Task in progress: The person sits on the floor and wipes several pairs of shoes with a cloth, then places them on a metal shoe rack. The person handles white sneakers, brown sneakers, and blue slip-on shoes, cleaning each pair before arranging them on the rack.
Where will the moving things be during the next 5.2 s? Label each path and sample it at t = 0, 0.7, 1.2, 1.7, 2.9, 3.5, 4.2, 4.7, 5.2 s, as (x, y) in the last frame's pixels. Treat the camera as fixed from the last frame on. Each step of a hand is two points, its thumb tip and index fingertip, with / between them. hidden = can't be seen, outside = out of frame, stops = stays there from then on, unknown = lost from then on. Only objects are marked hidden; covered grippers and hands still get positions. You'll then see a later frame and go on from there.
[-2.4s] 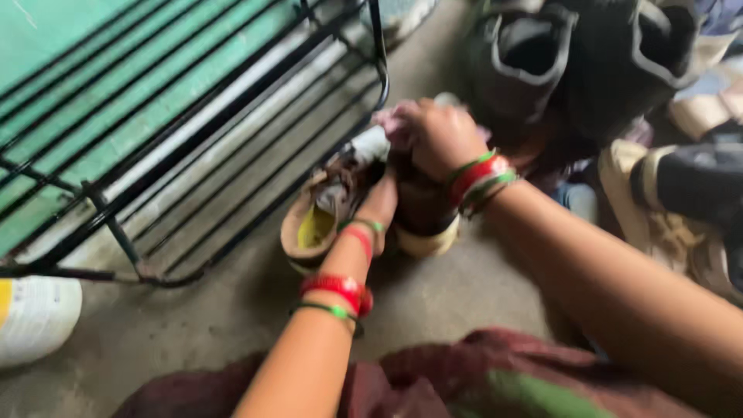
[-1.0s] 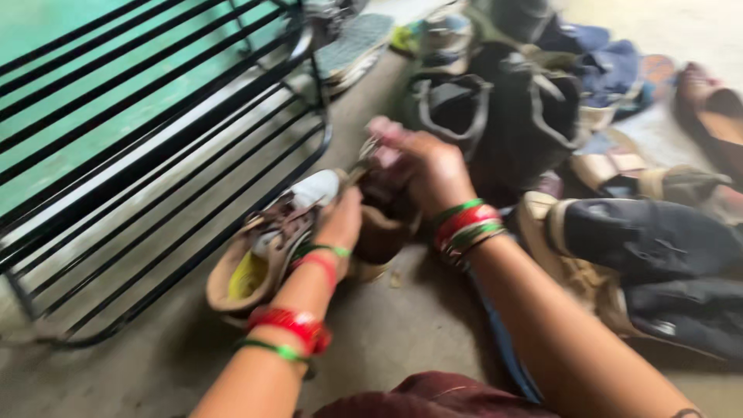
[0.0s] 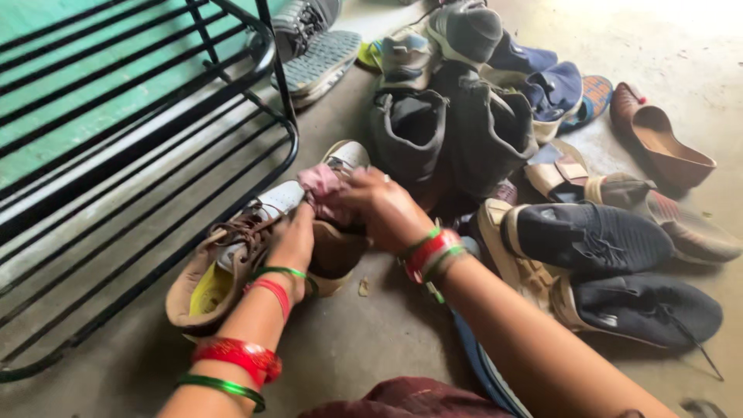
pink cloth: (325, 189) (358, 122) (352, 149) (371, 182) (305, 190) (320, 190) (189, 199) (175, 205) (183, 205)
brown sneaker with white toe: (337, 226) (334, 196) (346, 220) (341, 228) (239, 261) stops
brown sneaker with white toe: (230, 261) (230, 261) (230, 261) (230, 261) (227, 273) (231, 282) outside outside (1, 284)
left hand: (302, 205)/(310, 213) (299, 150)/(345, 165) (305, 175)/(341, 192) (315, 220)/(329, 227) (247, 272)/(244, 281) (265, 294)/(259, 285) (225, 270)/(83, 207) (212, 265)/(66, 203) (228, 290)/(112, 199)
right hand: (351, 208)/(327, 192) (366, 153)/(352, 125) (361, 161)/(346, 141) (388, 199)/(368, 182) (315, 217)/(305, 204) (337, 206)/(318, 185) (178, 249)/(171, 226) (178, 267)/(157, 248) (192, 253)/(169, 233)

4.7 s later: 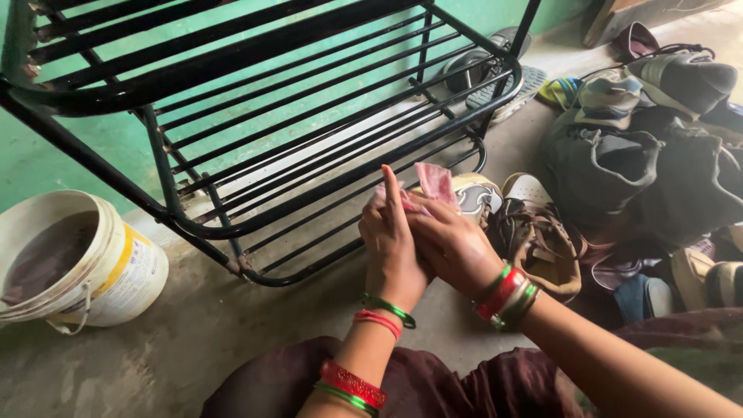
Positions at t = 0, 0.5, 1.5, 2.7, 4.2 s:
pink cloth: (430, 186) (431, 187) (473, 153) (490, 183) (423, 221)
brown sneaker with white toe: (462, 209) (462, 212) (451, 189) (452, 203) (469, 235)
left hand: (434, 241)/(380, 168) (436, 265)/(402, 172) (442, 251)/(424, 184) (435, 246)/(411, 213) (408, 229)/(445, 234)
right hand: (418, 236)/(406, 217) (426, 227)/(413, 207) (486, 189)/(458, 160) (498, 217)/(483, 185) (435, 295)/(414, 259)

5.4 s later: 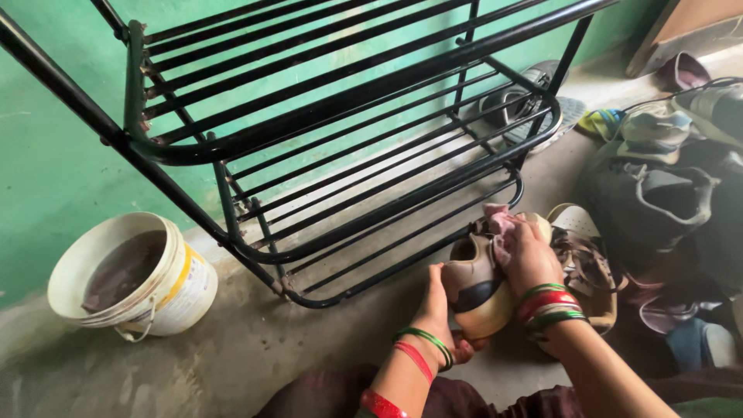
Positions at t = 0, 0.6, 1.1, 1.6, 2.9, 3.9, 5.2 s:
pink cloth: (497, 223) (541, 202) (519, 221) (567, 200) (692, 309) (692, 309) hidden
brown sneaker with white toe: (580, 267) (580, 267) (580, 267) (580, 267) (610, 308) outside outside
brown sneaker with white toe: (484, 276) (491, 278) (470, 277) (481, 273) (479, 289) outside outside
left hand: (438, 258)/(475, 295) (460, 277)/(456, 276) (443, 303)/(436, 269) (458, 282)/(454, 265) (447, 358)/(455, 329) outside outside
right hand: (498, 244)/(514, 219) (536, 217)/(535, 202) (525, 252)/(512, 230) (565, 230)/(553, 217) (576, 358)/(565, 325) outside (442, 12)/outside

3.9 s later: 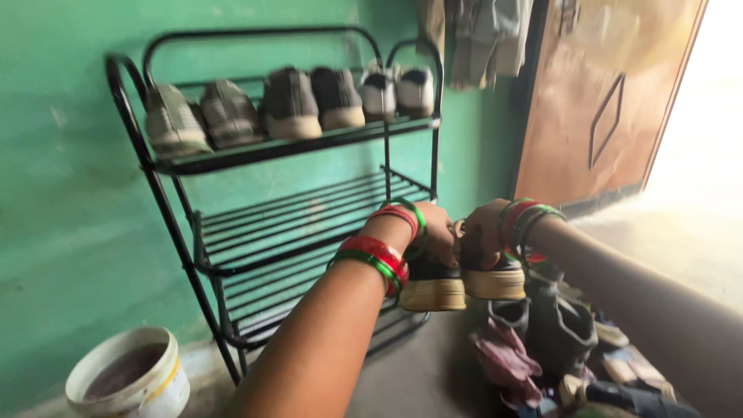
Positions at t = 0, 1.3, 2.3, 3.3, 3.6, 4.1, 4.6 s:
brown sneaker with white toe: (491, 267) (308, 210) (277, 200) (280, 206) (279, 207) (279, 213) (279, 213)
brown sneaker with white toe: (432, 276) (232, 211) (225, 211) (225, 212) (225, 212) (228, 223) (228, 223)
left hand: (451, 268)/(447, 255) (269, 215)/(272, 212) (262, 227)/(235, 195) (259, 229)/(231, 198) (257, 236)/(230, 206) (305, 286)/(275, 247) (363, 315)/(351, 268)
right hand: (492, 267)/(474, 244) (323, 224)/(308, 199) (268, 231)/(302, 174) (283, 239)/(301, 196) (285, 253)/(299, 212) (313, 283)/(302, 240) (404, 289)/(372, 260)

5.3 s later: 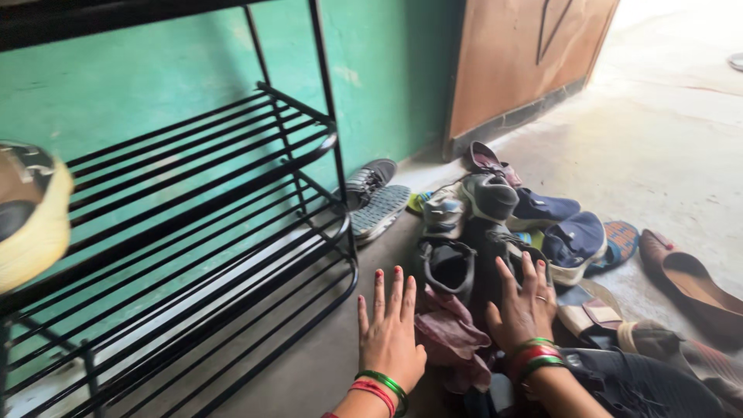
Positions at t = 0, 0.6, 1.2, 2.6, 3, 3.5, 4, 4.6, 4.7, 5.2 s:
pink cloth: (450, 337) (450, 337) (450, 337) (450, 337) (450, 337) (450, 337) (450, 337) (441, 302) (453, 307) (390, 300)
blue slip-on shoe: (542, 209) (542, 209) (542, 209) (538, 193) (553, 186) (408, 241) (317, 363) (308, 347) (312, 349) (317, 348)
blue slip-on shoe: (574, 245) (574, 245) (574, 245) (591, 209) (594, 210) (593, 171) (357, 390) (293, 394) stops
left hand: (417, 347)/(405, 276) (449, 335)/(449, 273) (479, 325)/(478, 268) (536, 222)/(526, 215) (549, 199)/(549, 192) (403, 259)/(389, 241) (314, 414)/(308, 395) (310, 385)/(298, 384) (312, 387)/(303, 372) (321, 389)/(308, 366)
right hand: (489, 310)/(498, 258) (474, 288)/(487, 249) (530, 278)/(556, 253) (538, 272)/(550, 216) (542, 266)/(558, 233) (508, 245)/(528, 220) (368, 411)/(362, 370) (414, 340)/(399, 314) (427, 341)/(415, 319) (385, 307)/(389, 278)

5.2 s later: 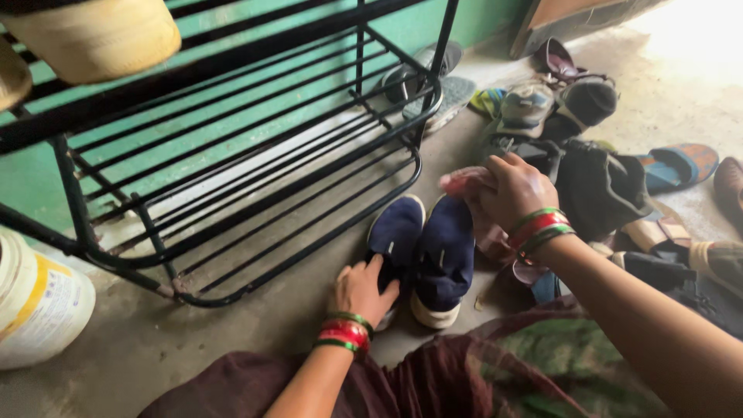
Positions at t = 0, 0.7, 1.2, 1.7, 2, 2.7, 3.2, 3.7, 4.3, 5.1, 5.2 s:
pink cloth: (478, 203) (456, 208) (456, 208) (456, 219) (454, 239) (449, 236) (448, 237) (460, 224) (428, 192) (454, 211) (447, 238)
blue slip-on shoe: (392, 242) (391, 236) (394, 235) (394, 236) (395, 236) (396, 234) (399, 230) (404, 227) (394, 220) (401, 221) (404, 220)
left hand: (395, 280)/(380, 258) (410, 296)/(428, 275) (398, 287)/(428, 276) (399, 290)/(423, 281) (403, 293)/(416, 293) (406, 260)/(390, 264) (424, 277)/(389, 250) (400, 274)/(402, 241) (404, 271)/(396, 237) (407, 264)/(398, 238) (409, 263)/(401, 245)
right hand: (478, 208)/(487, 179) (456, 257)/(453, 216) (443, 275)/(453, 220) (452, 256)/(453, 235) (452, 272)/(459, 254) (454, 257)/(465, 243) (449, 261)/(464, 246) (457, 231)/(470, 213) (439, 217)/(414, 207) (474, 253)/(449, 234) (471, 276)/(443, 257)

